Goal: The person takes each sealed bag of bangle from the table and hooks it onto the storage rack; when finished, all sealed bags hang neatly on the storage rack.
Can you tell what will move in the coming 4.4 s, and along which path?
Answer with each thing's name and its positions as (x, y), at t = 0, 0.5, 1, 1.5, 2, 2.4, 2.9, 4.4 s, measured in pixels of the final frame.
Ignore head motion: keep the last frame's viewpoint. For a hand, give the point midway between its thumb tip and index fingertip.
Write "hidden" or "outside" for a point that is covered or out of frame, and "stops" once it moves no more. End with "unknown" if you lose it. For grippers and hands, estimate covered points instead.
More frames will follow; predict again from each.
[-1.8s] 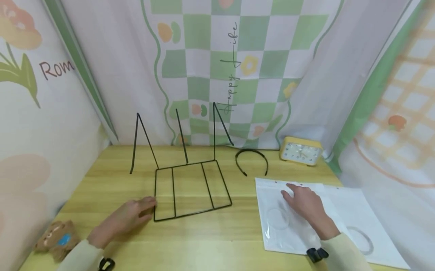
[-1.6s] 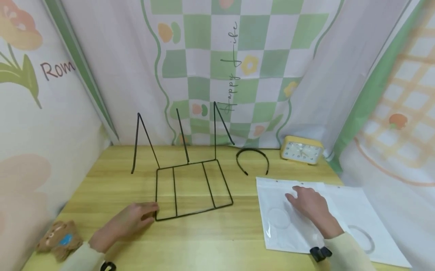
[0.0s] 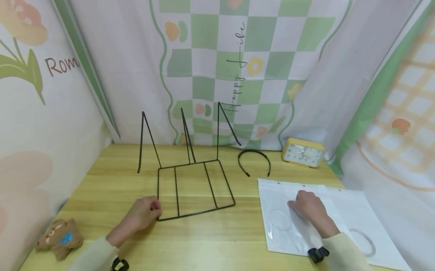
sealed bag with white bangle: (285, 216) (285, 216) (285, 216) (286, 216) (285, 215) (284, 214) (285, 215) (234, 213)
right hand: (304, 204) (306, 204) (307, 202) (311, 199) (312, 197) (308, 191) (308, 186) (258, 177)

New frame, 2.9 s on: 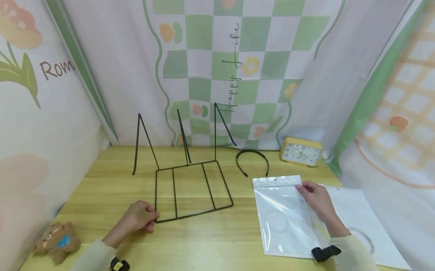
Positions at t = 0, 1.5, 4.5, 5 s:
sealed bag with white bangle: (283, 215) (230, 213) (143, 201) (143, 196)
right hand: (306, 186) (255, 177) (177, 167) (177, 165)

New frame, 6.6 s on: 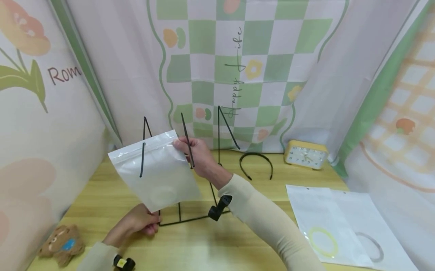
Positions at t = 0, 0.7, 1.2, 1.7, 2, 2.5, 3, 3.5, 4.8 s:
sealed bag with white bangle: (155, 171) (149, 164) (148, 160) (150, 154) (149, 151) (148, 150) (145, 152) (149, 147) (149, 147)
right hand: (182, 143) (179, 138) (179, 136) (178, 130) (178, 128) (178, 126) (180, 131) (203, 151) (330, 195)

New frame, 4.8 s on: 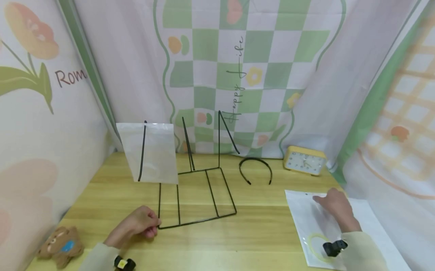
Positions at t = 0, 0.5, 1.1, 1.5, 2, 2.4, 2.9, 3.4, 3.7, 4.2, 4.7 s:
sealed bag with yellow bangle: (318, 228) (318, 228) (318, 228) (318, 228) (317, 227) (314, 228) (311, 228) (311, 226) (308, 224) (302, 219) (287, 201)
right hand: (329, 200) (330, 206) (331, 206) (330, 204) (330, 206) (335, 202) (330, 199) (334, 194) (331, 190) (326, 186) (318, 181)

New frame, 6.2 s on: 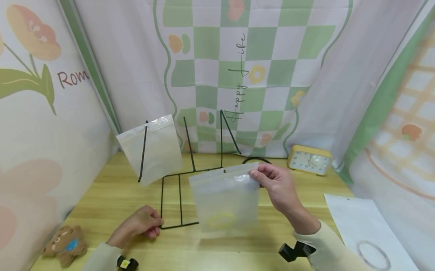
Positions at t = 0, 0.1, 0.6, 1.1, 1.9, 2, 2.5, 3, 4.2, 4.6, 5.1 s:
sealed bag with yellow bangle: (226, 200) (220, 199) (203, 205) (195, 200) (196, 199) (195, 197) (194, 186) (193, 175) (190, 160) (189, 158) (188, 154)
right hand: (260, 174) (256, 174) (238, 174) (231, 172) (231, 170) (231, 169) (228, 162) (226, 153) (219, 135) (218, 133) (215, 131)

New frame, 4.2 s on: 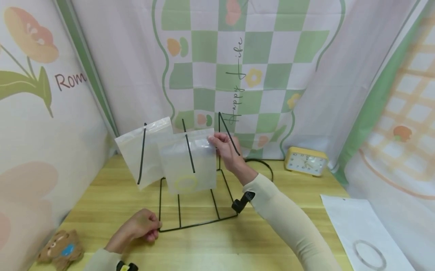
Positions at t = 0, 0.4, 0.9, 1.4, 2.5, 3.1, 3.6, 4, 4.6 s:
sealed bag with yellow bangle: (189, 162) (188, 159) (186, 156) (184, 151) (180, 151) (186, 148) stops
right hand: (217, 137) (216, 135) (214, 133) (213, 130) (213, 128) (214, 128) (227, 137) (240, 149) (271, 168)

